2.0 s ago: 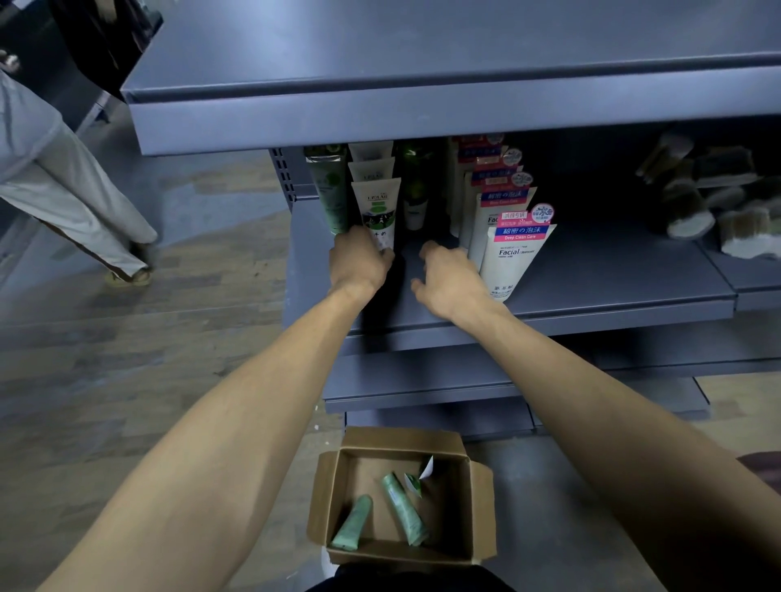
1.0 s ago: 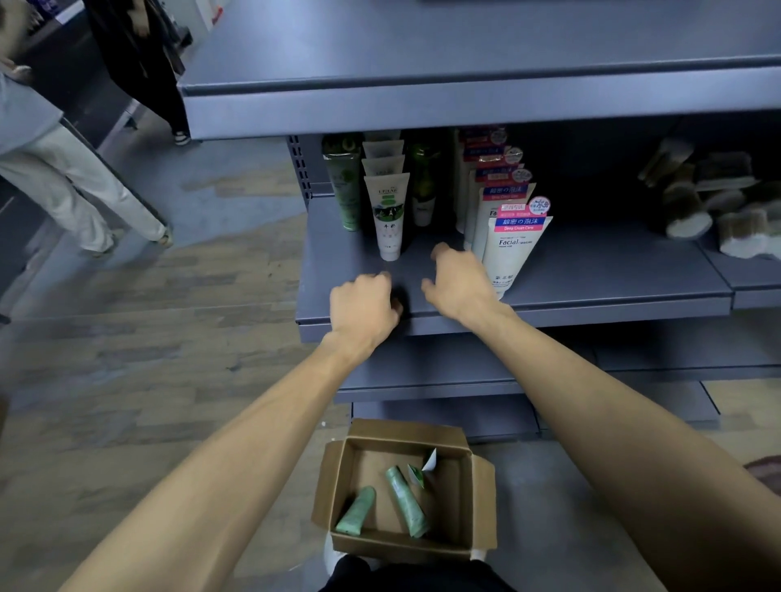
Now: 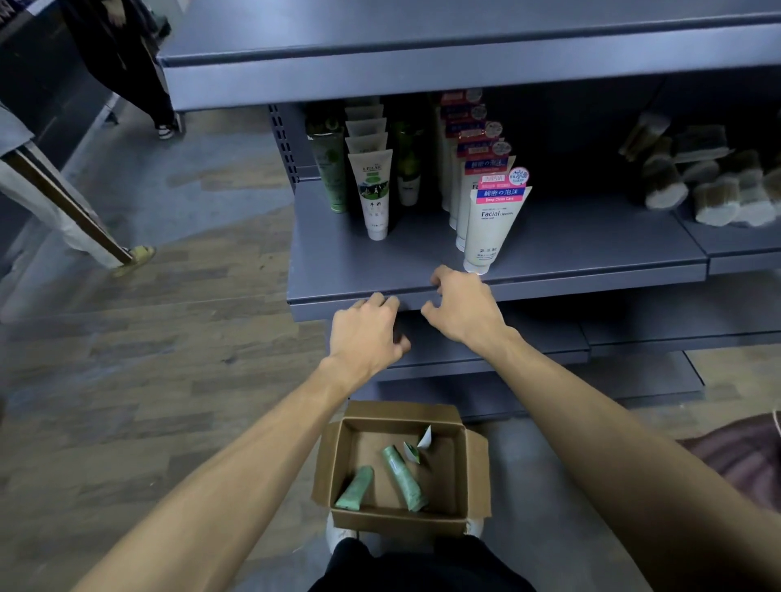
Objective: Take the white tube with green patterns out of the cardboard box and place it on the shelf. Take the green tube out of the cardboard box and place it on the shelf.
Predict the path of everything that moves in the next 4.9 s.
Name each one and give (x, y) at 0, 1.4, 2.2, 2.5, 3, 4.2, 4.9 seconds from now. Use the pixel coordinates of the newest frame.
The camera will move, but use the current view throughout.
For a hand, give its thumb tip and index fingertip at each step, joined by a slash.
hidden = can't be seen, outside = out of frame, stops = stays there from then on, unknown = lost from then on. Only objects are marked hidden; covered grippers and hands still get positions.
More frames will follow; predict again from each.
dark green tube with white cap: (411, 453) (411, 453) (411, 453) (408, 441) (414, 447) (388, 344) (361, 237)
dark green tube with white cap: (425, 439) (425, 439) (425, 437) (429, 438) (427, 441) (426, 336) (409, 234)
left hand: (407, 331)/(392, 308) (387, 467)/(379, 445) (420, 473)/(416, 451) (402, 458)/(409, 443) (408, 452)/(408, 449) (384, 333)/(380, 321) (354, 221)/(348, 215)
right hand: (428, 301)/(437, 283) (437, 452)/(438, 437) (426, 437)/(424, 431) (443, 445)/(434, 433) (436, 442)/(432, 438) (432, 327)/(433, 312) (416, 212)/(421, 193)

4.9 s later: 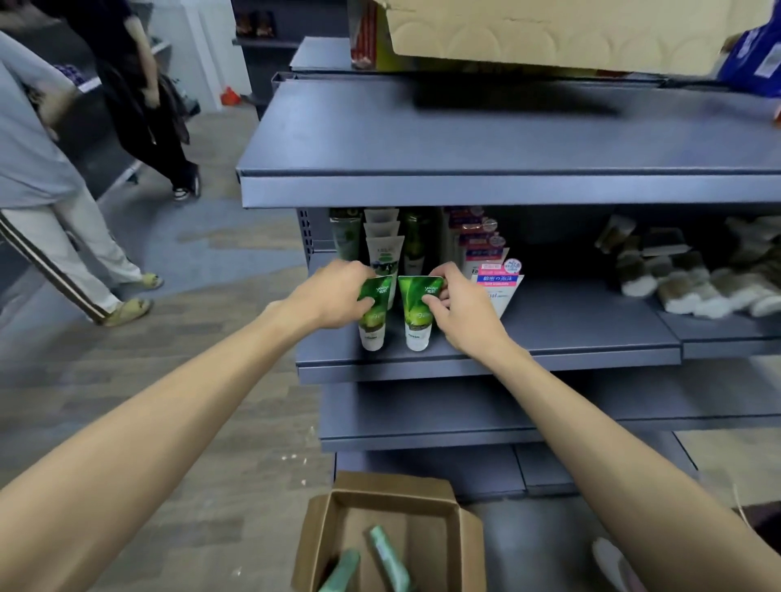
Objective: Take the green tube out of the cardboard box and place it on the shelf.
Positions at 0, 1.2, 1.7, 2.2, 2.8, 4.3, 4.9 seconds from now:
dark green tube with white cap: (375, 311) (372, 313) (373, 307) (376, 302) (375, 303) (387, 301) (406, 292)
dark green tube with white cap: (419, 311) (418, 310) (419, 306) (423, 268) (423, 247) (420, 238) (420, 238)
left hand: (370, 297)/(365, 292) (368, 346)/(342, 332) (378, 335)/(355, 337) (384, 329)/(361, 334) (382, 330)/(358, 331) (368, 337)/(346, 328) (350, 338)/(334, 330)
right hand: (425, 293)/(430, 277) (413, 339)/(433, 333) (410, 333)/(431, 327) (423, 299)/(441, 287) (420, 280)/(423, 278) (394, 324)/(410, 318) (394, 320)/(419, 308)

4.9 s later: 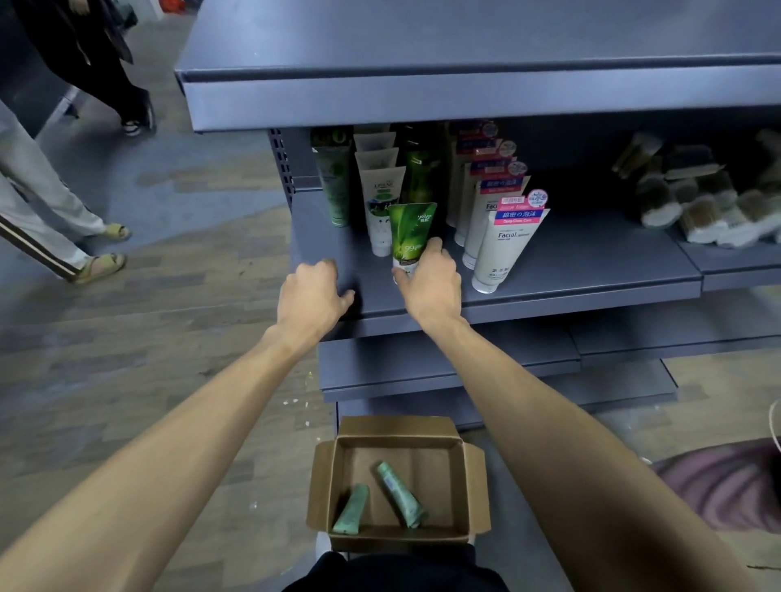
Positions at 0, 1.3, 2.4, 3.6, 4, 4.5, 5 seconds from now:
dark green tube with white cap: (410, 236) (421, 202) (419, 196) stops
left hand: (347, 291)/(329, 284) (365, 287)/(350, 284) (351, 304)/(338, 300) (368, 280)/(359, 275) (387, 303)/(378, 299) (416, 407)/(405, 398) (384, 484)/(375, 476)
right hand: (397, 269)/(424, 253) (419, 230)/(445, 218) (414, 226)/(439, 220) (416, 246)/(435, 239) (420, 283)/(431, 272) (437, 412)/(442, 401) (427, 503)/(429, 488)

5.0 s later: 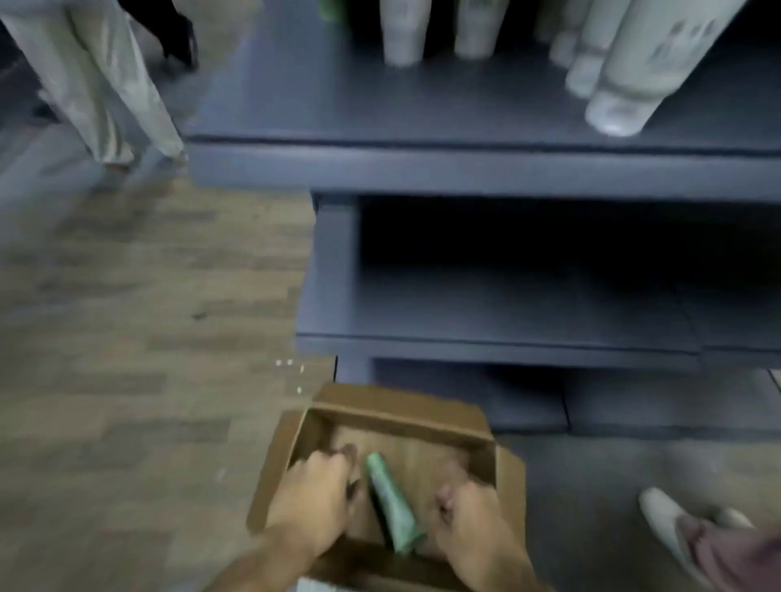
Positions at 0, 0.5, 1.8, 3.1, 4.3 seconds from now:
pale green tube with dark top label: (325, 497) (336, 497) (341, 454) hidden hidden
pale green tube with dark top label: (394, 503) (360, 501) (370, 452) hidden hidden
left hand: (359, 488)/(348, 471) (329, 518)/(335, 484) (343, 468)/(341, 448) outside (275, 4)/(250, 1)
right hand: (427, 532)/(434, 507) (399, 530)/(395, 493) (401, 465)/(404, 447) outside (319, 33)/(383, 15)

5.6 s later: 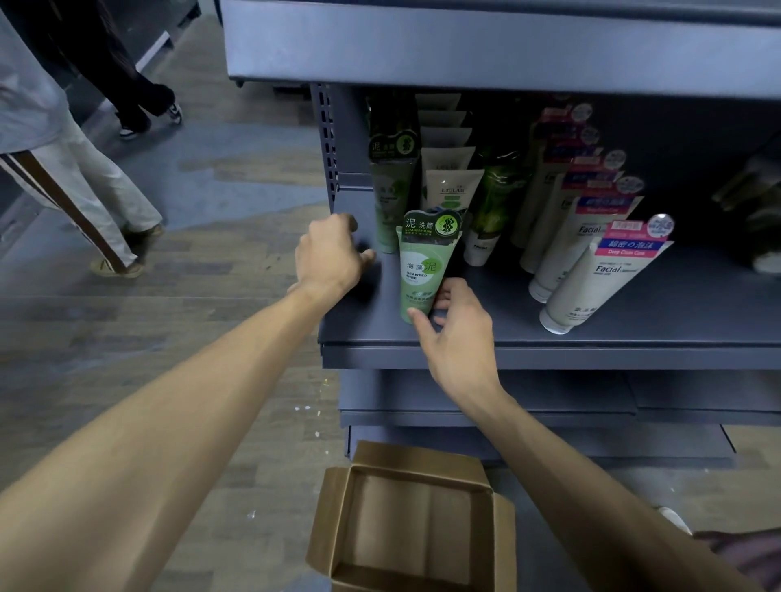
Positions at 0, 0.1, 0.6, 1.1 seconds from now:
pale green tube with dark top label: (426, 262) (420, 255) (397, 225) (396, 214)
left hand: (377, 251)/(353, 231) (359, 252)/(343, 232) (353, 275)/(348, 252) (333, 285)/(329, 265)
right hand: (410, 310)/(429, 295) (403, 302)/(421, 284) (389, 270)/(412, 256) (393, 258)/(414, 248)

